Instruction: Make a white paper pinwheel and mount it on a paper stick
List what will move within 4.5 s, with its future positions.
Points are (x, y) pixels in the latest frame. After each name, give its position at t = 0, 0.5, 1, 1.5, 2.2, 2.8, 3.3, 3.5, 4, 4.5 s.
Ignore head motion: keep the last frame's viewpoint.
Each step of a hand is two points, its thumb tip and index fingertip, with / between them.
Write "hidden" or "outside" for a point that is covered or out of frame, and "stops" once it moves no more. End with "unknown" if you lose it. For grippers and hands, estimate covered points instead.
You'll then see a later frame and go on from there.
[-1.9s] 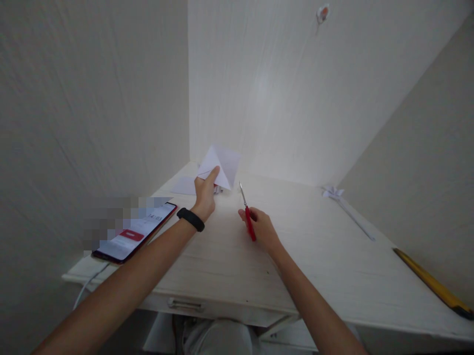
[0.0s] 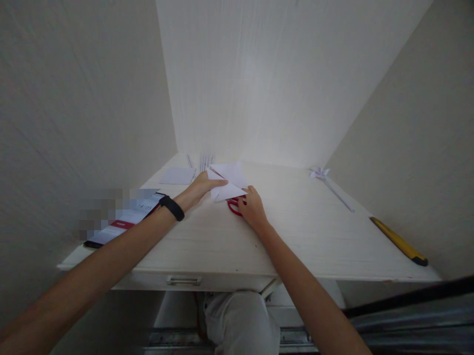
white paper square with diagonal slits: (228, 181) (222, 191) (220, 189) (221, 189) (224, 195) (222, 200) (226, 198) (226, 199) (227, 200) (227, 195)
left hand: (228, 183)/(230, 176) (223, 191)/(223, 185) (222, 189)/(219, 186) (222, 189)/(220, 186) (224, 195)/(223, 188) (224, 198)/(226, 191) (222, 204)/(225, 196) (222, 206)/(225, 197) (225, 205)/(228, 198) (224, 199)/(225, 194)
right hand: (241, 198)/(236, 195) (238, 194)/(232, 199) (233, 198)/(224, 199) (228, 204)/(220, 190) (240, 187)/(235, 195) (237, 189)/(238, 195) (238, 187)/(237, 193) (238, 188)/(237, 193) (237, 189)/(239, 195) (237, 188)/(238, 189)

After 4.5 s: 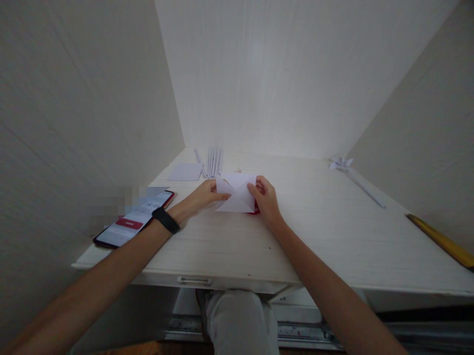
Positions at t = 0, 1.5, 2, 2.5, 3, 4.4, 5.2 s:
white paper square with diagonal slits: (237, 191) (219, 172) (215, 167) (213, 164) (211, 163) (212, 158) (223, 167)
red-handled scissors: (256, 209) (242, 196) (242, 195) (243, 190) (245, 188) (236, 197) (238, 193)
left hand: (234, 197)/(235, 191) (215, 170)/(212, 170) (210, 166)/(207, 167) (208, 165)/(205, 162) (206, 163)/(205, 161) (209, 163)/(210, 160) (220, 172)/(222, 166)
right hand: (248, 184)/(249, 185) (251, 193)/(248, 191) (244, 197)/(246, 195) (246, 196)/(248, 191) (235, 191)/(241, 192) (225, 197)/(235, 202) (227, 191)/(236, 201)

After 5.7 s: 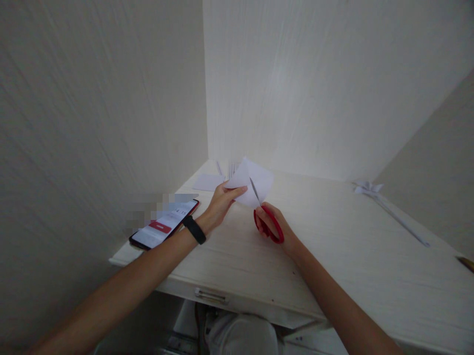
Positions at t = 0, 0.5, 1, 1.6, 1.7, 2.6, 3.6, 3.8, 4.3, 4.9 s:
white paper square with diagonal slits: (250, 182) (250, 183) (250, 183) (235, 172) (227, 169) (256, 193) (252, 202) (255, 209) (258, 219) (256, 224)
left hand: (248, 188)/(249, 182) (249, 188)/(249, 182) (249, 188)/(249, 183) (231, 176)/(228, 171) (226, 174)/(221, 170) (252, 198)/(253, 192) (251, 201)/(252, 196) (253, 207)/(256, 200) (255, 218)/(259, 207) (253, 223)/(259, 193)
right hand: (254, 206)/(260, 220) (254, 206)/(260, 220) (253, 208)/(260, 220) (250, 212)/(258, 213) (250, 214)/(259, 211) (269, 214)/(267, 209) (283, 211)/(274, 200) (280, 202)/(274, 197) (271, 203)/(271, 205) (268, 205)/(268, 207)

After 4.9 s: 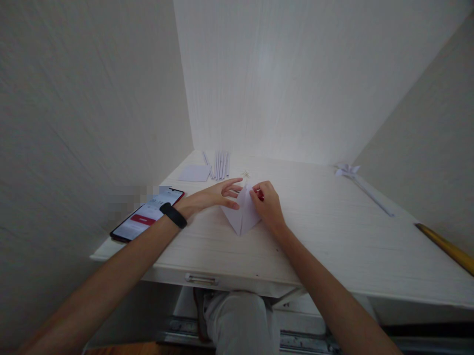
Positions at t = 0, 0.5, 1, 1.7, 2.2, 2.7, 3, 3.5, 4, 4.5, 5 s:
left hand: (238, 209)/(244, 180) (242, 201)/(249, 188) (240, 192)/(240, 190) (242, 195)/(241, 194) (243, 196)/(242, 196) (242, 197)/(243, 198) (236, 198)/(239, 195) (233, 213)/(234, 193) (235, 213)/(237, 194) (219, 200)/(216, 179) (213, 201)/(206, 180)
right hand: (253, 191)/(253, 193) (252, 191)/(251, 193) (250, 194)/(248, 195) (247, 195)/(245, 194) stops

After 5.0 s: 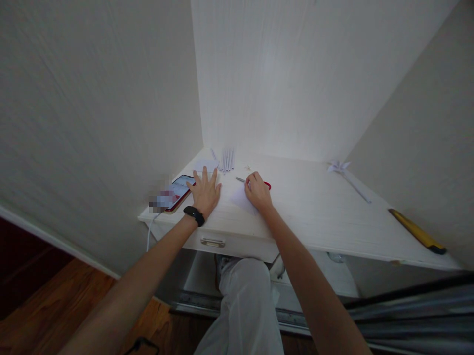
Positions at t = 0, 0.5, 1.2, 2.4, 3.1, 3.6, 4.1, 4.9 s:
left hand: (221, 184)/(217, 169) (221, 185)/(216, 170) (221, 186)/(217, 171) (224, 187)/(217, 173) (228, 188)/(218, 178) (227, 191)/(217, 195) (228, 190)/(218, 189) (224, 187)/(216, 175)

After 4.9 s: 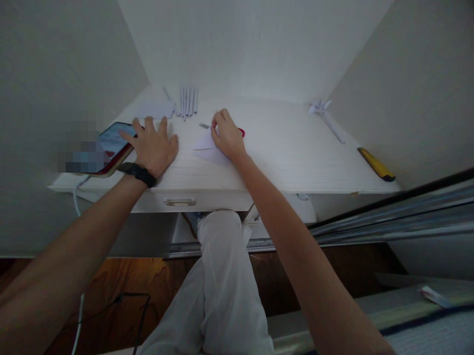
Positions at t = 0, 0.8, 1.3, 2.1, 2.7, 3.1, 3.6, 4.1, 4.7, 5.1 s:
white paper square with diagonal slits: (213, 149) (209, 149) (220, 135) (213, 131) (217, 136) (216, 135) stops
left hand: (181, 136)/(166, 119) (197, 128)/(202, 122) (211, 109)/(215, 110) (216, 105)/(213, 108) (216, 112)/(215, 116) (214, 111)/(215, 116) (215, 109)/(216, 115) (215, 107)/(216, 114) stops
right hand: (213, 125)/(210, 125) (209, 126)/(206, 125) (214, 107)/(210, 107) (212, 103)/(212, 106) (217, 109)/(215, 111) (216, 111)/(213, 111) (216, 108)/(215, 110) (217, 111)/(214, 110) stops

